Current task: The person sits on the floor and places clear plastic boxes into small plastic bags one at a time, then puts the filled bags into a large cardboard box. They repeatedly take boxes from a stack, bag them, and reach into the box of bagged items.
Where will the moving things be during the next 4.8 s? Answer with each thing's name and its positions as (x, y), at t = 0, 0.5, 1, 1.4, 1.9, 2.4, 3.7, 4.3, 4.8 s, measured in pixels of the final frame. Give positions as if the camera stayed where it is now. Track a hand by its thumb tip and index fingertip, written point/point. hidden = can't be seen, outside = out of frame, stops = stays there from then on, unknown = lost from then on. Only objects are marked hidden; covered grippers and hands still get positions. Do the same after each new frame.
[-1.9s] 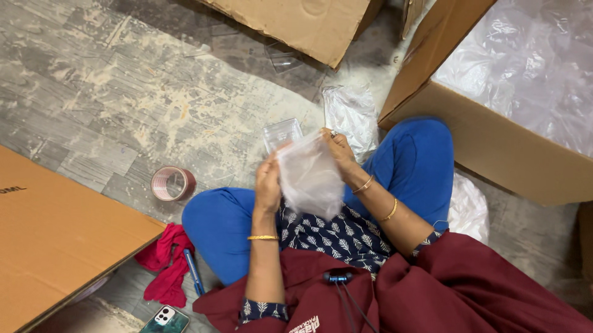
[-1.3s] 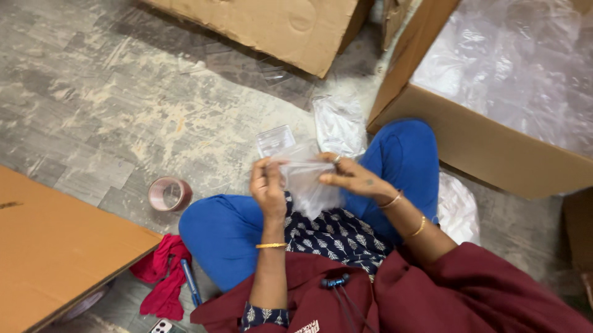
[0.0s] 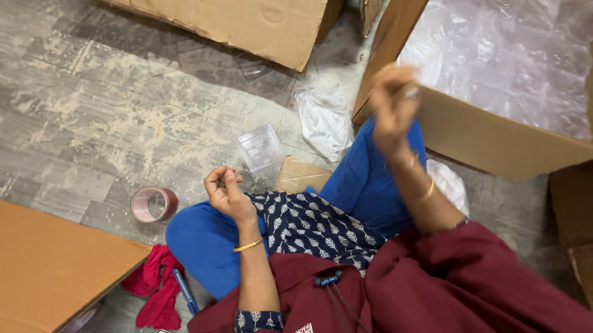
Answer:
left hand: (228, 172)/(224, 170) (233, 170)/(229, 166) (352, 326)/(364, 312) (351, 326)/(365, 315) (351, 314)/(358, 307) (326, 314)/(332, 311) (347, 297)/(342, 297) (287, 325)/(297, 317) (297, 327)/(302, 323)
right hand: (376, 98)/(385, 87) outside/(373, 329) (359, 313)/(351, 305) (360, 256)/(354, 250) (367, 253)/(360, 249) (379, 307)/(365, 298) (357, 295)/(358, 294) (404, 255)/(395, 248) (405, 276)/(387, 274)

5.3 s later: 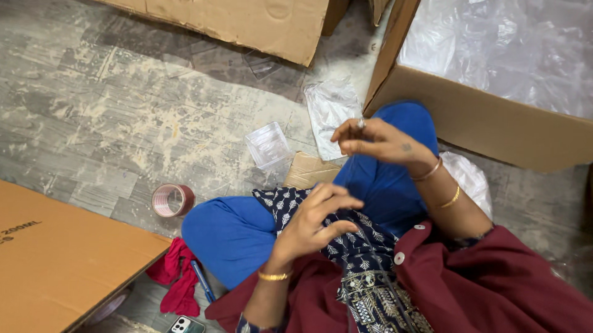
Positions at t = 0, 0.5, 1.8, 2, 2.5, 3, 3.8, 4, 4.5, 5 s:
bunch of empty clear plastic bags: (332, 113) (329, 124) (329, 200) (346, 206) (350, 214) (343, 219) (347, 224) (349, 221) (352, 215) (348, 205)
left hand: (349, 225)/(349, 206) (288, 170)/(290, 167) (276, 168)/(278, 165) (273, 172)/(281, 171) (270, 175)/(275, 183) (270, 181)/(269, 183) (281, 187)/(268, 183) (293, 186)/(282, 172) (290, 179)/(281, 175) (298, 170)/(295, 167)
right hand: (343, 146)/(334, 142) (329, 86)/(331, 77) (318, 158)/(317, 147) (318, 149)/(320, 151) (328, 133)/(326, 137) (331, 137)/(343, 136) (330, 143)/(338, 137) (334, 139)/(333, 138) (327, 161)/(325, 144) (321, 166)/(323, 148)

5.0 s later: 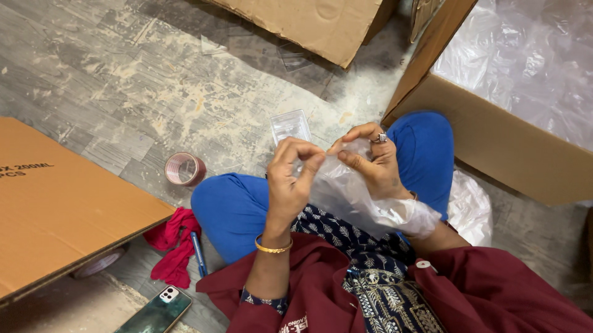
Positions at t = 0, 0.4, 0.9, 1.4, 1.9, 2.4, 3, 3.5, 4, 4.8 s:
bunch of empty clear plastic bags: (363, 196) (347, 184) (340, 175) (342, 176) (336, 167) (335, 170) (339, 162) (339, 158) (342, 163) (339, 154)
small clear plastic bag: hidden hidden hidden hidden hidden hidden hidden hidden (340, 191) (330, 177)
left hand: (322, 154)/(319, 151) (327, 154)/(316, 155) (334, 165)/(324, 160) (333, 177)/(329, 174) (325, 155)/(323, 160) (329, 158)/(325, 160) (338, 165)/(332, 160) (348, 170)/(343, 161) (332, 189)/(328, 187) (306, 154)/(313, 164)
right hand: (341, 157)/(347, 140) (338, 161)/(335, 154) (340, 157)/(340, 150) (344, 147)/(345, 163) (344, 156)/(347, 157) (338, 157)/(345, 153) (357, 143)/(352, 154) (363, 143)/(356, 149) (359, 137)/(353, 150) (348, 151)/(347, 151)

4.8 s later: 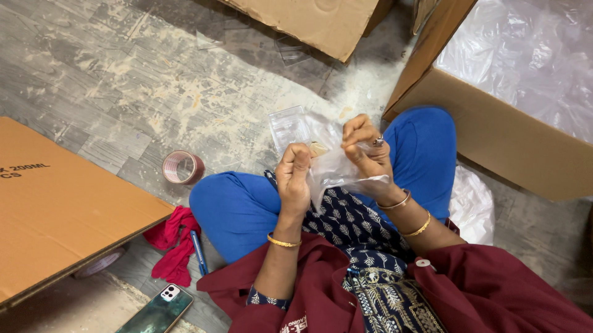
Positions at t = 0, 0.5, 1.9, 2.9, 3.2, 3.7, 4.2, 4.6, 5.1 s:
bunch of empty clear plastic bags: (338, 153) (370, 163) (359, 154) (355, 174) (356, 181) (340, 163) (331, 164) (333, 156) (247, 166)
small clear plastic bag: (329, 176) (344, 181) (307, 163) (312, 186) (312, 200) (302, 194) (300, 185) (321, 88) (520, 77)
clear square plastic box: (289, 127) (289, 127) (301, 152) (309, 198) (308, 206) (298, 203) (299, 196) (336, 129) (519, 85)
left hand: (304, 152)/(311, 162) (349, 187)/(337, 171) (273, 145)/(272, 143) (307, 164)/(311, 168) (311, 167)/(313, 173) (290, 161)/(296, 160) (276, 159)/(278, 168) (269, 92)/(273, 97) (519, 34)/(507, 45)
right hand: (347, 150)/(346, 149) (354, 141)/(351, 144) (314, 128)/(314, 131) (324, 122)/(320, 129) (312, 166)/(307, 157) (325, 133)/(322, 125) (324, 125)/(330, 127) (299, 143)/(299, 146) (276, 158)/(275, 155)

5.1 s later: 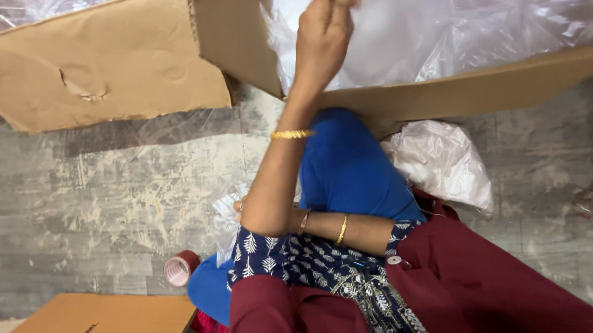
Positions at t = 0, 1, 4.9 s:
bunch of empty clear plastic bags: (227, 231) hidden (290, 220)
small clear plastic bag: (371, 42) (352, 53) hidden
clear square plastic box: (375, 51) (354, 57) hidden
left hand: outside (335, 123)/(323, 101) (195, 153)/(178, 137)
right hand: (247, 206)/(246, 202) (253, 224)/(256, 217) (300, 226)/(311, 234)

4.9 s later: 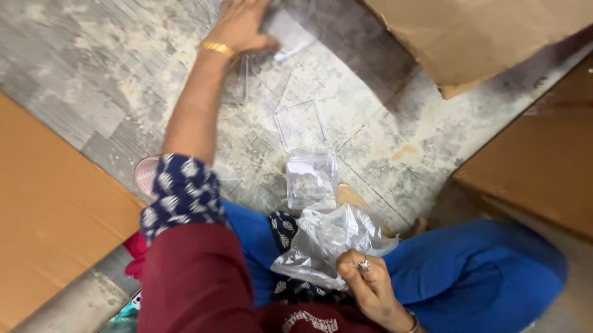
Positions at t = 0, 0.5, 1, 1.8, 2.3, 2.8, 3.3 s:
bunch of empty clear plastic bags: (332, 242) (328, 227) (328, 218) (368, 159) (305, 176) (303, 182) (385, 127)
clear square plastic lid: (289, 35) (245, 10) (245, 10) hidden hidden hidden hidden
clear square plastic lid: (264, 81) (264, 81) (208, 71) hidden hidden hidden hidden
left hand: (276, 46)/(275, 1) (326, 117)/(345, 91) (263, 82)/(272, 55) (306, 28)/(293, 18) outside outside (312, 38)/(293, 18)
right hand: (343, 264)/(343, 277) (331, 243)/(336, 254) (335, 227)/(340, 238) (384, 163)/(390, 176) (308, 180)/(329, 190) (304, 180)/(328, 186) (423, 115)/(432, 135)

